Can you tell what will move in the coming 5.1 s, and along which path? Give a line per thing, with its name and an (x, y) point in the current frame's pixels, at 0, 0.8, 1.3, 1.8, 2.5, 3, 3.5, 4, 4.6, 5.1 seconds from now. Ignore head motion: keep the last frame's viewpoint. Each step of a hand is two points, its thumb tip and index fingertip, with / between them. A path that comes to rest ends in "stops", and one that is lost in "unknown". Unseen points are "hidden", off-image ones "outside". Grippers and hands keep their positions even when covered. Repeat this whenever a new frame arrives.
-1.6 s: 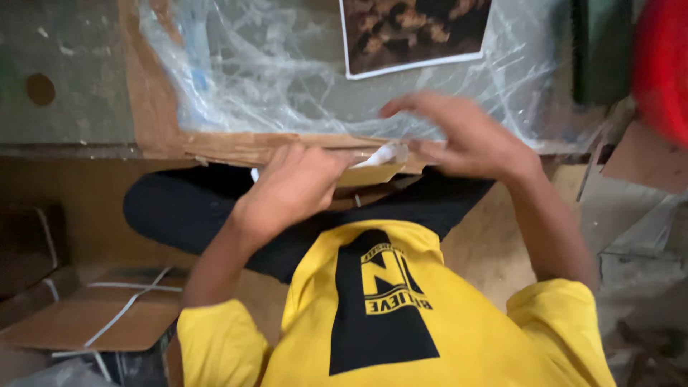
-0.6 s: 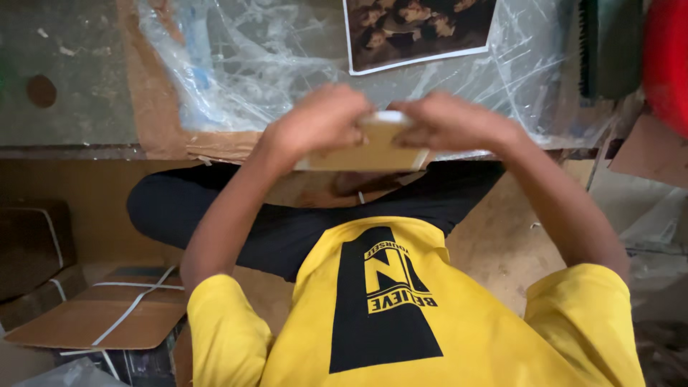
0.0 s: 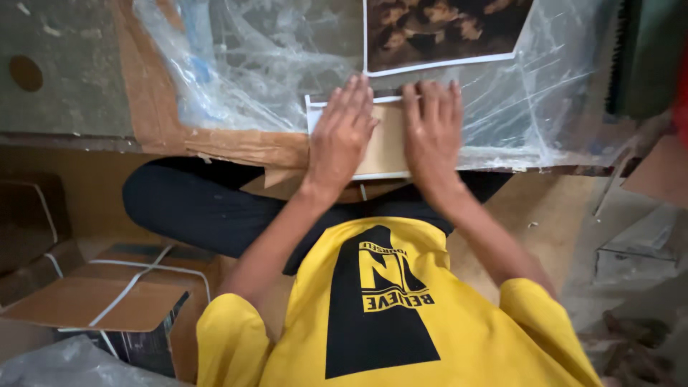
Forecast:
cardboard panel wrapped in dark photo print: (382, 134) (370, 107) (370, 121) (367, 123) (370, 118) (371, 114) (362, 108) (368, 118) (366, 115) (365, 143)
left hand: (376, 121)/(370, 87) (369, 152)/(343, 113) (359, 111)/(357, 76) (276, 131)/(273, 106) (330, 91)/(341, 91) (334, 70)/(340, 67) (319, 59)/(326, 63) (337, 76)/(335, 65) (355, 93)/(324, 34) (334, 104)/(361, 84)
right hand: (412, 109)/(410, 82) (387, 114)/(402, 68) (399, 106)/(399, 84) (436, 108)/(427, 79) (415, 98)/(416, 75) (423, 65)/(412, 69) (415, 60)/(411, 55) (418, 59)/(411, 52) (390, 81)/(393, 48) (386, 114)/(367, 77)

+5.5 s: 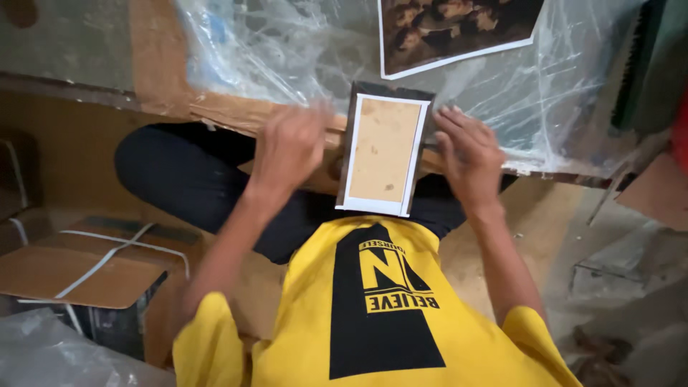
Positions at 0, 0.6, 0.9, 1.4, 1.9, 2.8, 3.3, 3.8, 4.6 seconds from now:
cardboard panel wrapped in dark photo print: (384, 151) (390, 153) (390, 136) (392, 146) (389, 169) hidden hidden outside hidden
cardboard panel wrapped in dark photo print: (457, 28) (457, 28) (457, 28) (457, 28) (457, 28) (457, 28) (459, 11) (497, 56) (422, 141)
left hand: (320, 128)/(334, 104) (360, 130)/(367, 118) (345, 106)/(347, 131) (380, 131)/(375, 50) (368, 147)/(384, 134) unknown
right hand: (436, 135)/(436, 115) (424, 151)/(442, 110) (454, 119)/(442, 139) (409, 122)/(410, 98) (396, 151)/(388, 126) (491, 177)/(493, 164) (484, 174)/(484, 159) (500, 200)/(518, 180) (422, 100)/(418, 77)

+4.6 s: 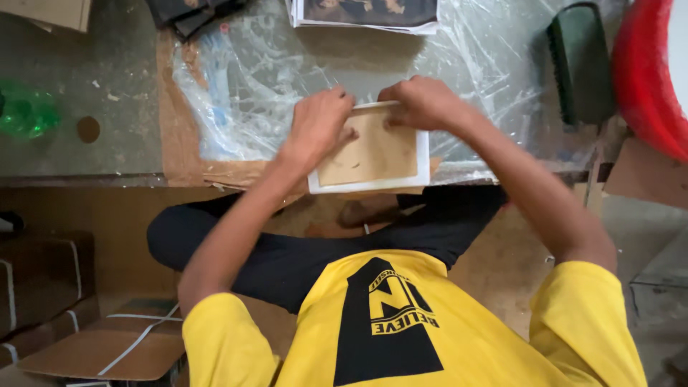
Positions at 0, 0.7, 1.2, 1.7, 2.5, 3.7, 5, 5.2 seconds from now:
cardboard panel wrapped in dark photo print: (371, 147) (341, 149) (336, 126) (355, 151) (340, 143) (323, 160) (351, 145) (353, 145)
left hand: (354, 137)/(345, 113) (308, 160)/(307, 140) (353, 163)/(316, 131) (352, 146)/(357, 127) (331, 157)/(336, 141) (329, 150)/(332, 137) (342, 144)/(340, 124) (324, 144)/(334, 128)
right hand: (390, 125)/(384, 108) (416, 135)/(412, 114) (375, 132)/(387, 109) (405, 133)/(398, 121) (396, 147)/(386, 127) (371, 151)/(386, 124) (399, 153)/(400, 129) (402, 150)/(404, 128)

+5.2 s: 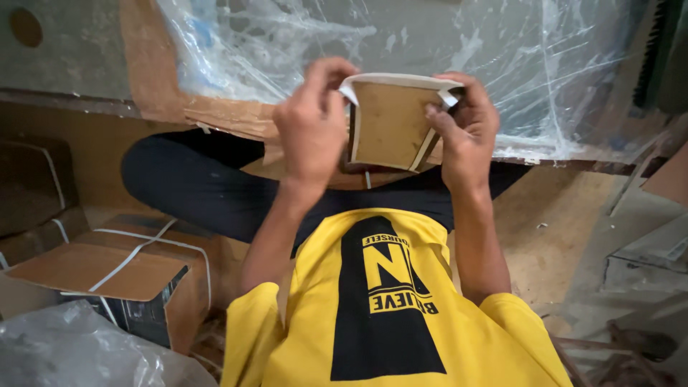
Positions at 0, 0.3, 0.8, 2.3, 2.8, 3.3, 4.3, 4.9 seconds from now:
cardboard panel wrapped in dark photo print: (394, 121) (397, 122) (401, 121) (403, 142) (407, 130) (403, 107) (404, 97) (392, 139)
left hand: (333, 88)/(349, 68) (361, 93)/(356, 64) (364, 89)/(375, 84) (378, 100)/(405, 78) (367, 145)/(348, 108) (355, 104)/(349, 70) (393, 92)/(360, 18) (377, 104)/(393, 76)
right hand: (429, 112)/(438, 83) (431, 116)/(442, 88) (439, 116)/(452, 89) (420, 111)/(414, 72) (456, 107)/(453, 90) (440, 108)/(459, 72) (484, 83)/(454, 49) (409, 121)/(406, 73)

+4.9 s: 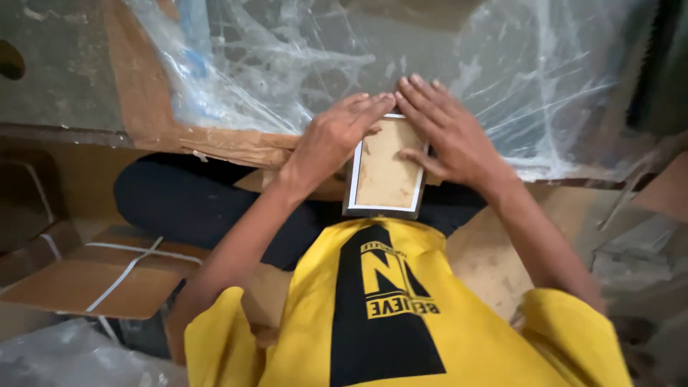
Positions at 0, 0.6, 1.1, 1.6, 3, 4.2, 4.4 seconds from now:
cardboard panel wrapped in dark photo print: (389, 161) (393, 152) (224, 7) hidden hidden hidden hidden
stack of photo-covered panels: hidden hidden hidden outside outside (383, 46) (403, 37)
left hand: (373, 126)/(389, 99) (361, 125)/(362, 106) (234, 38)/(202, 11) outside outside (359, 77)/outside (367, 57)/outside
right hand: (406, 143)/(402, 96) (432, 131)/(430, 115) (478, 183)/(476, 168) (447, 176)/(457, 140) outside outside (526, 65)/outside

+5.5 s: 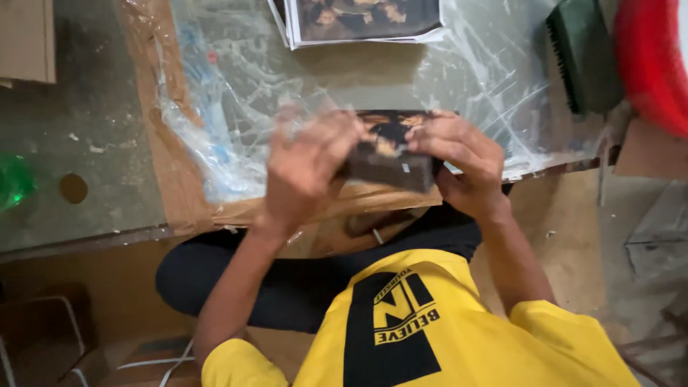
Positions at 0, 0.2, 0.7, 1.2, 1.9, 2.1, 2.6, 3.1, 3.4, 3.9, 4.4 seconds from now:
cardboard panel wrapped in dark photo print: hidden hidden hidden hidden (345, 122) (335, 156) (322, 151) (335, 153) (317, 165) (337, 161) (328, 161)
cardboard panel wrapped in dark photo print: hidden hidden hidden hidden (285, 85) (274, 140) (266, 117) (249, 120) (236, 123) (207, 128) (207, 128)
stack of photo-covered panels: (389, 148) (346, 122) (335, 130) (333, 130) (350, 143) (359, 191) (359, 191) (359, 191) (359, 191) hidden hidden
left hand: (345, 155)/(338, 121) (346, 154)/(355, 128) (344, 162)/(327, 121) (277, 116)/(262, 98) (268, 107)/(251, 61) (321, 153)/(316, 117) (285, 144)/(284, 115) (270, 133)/(270, 99) (278, 126)/(267, 83) (311, 119)/(296, 72) (304, 120)/(270, 60)
right hand: (425, 154)/(420, 137) (422, 143)/(435, 105) (401, 151)/(397, 130) (402, 142)/(398, 128) (397, 137)/(404, 113) (360, 157)/(376, 114) (355, 141)/(364, 122) (358, 134)/(361, 113) (348, 137)/(340, 113) (382, 119)/(359, 82) (354, 85)/(360, 74)

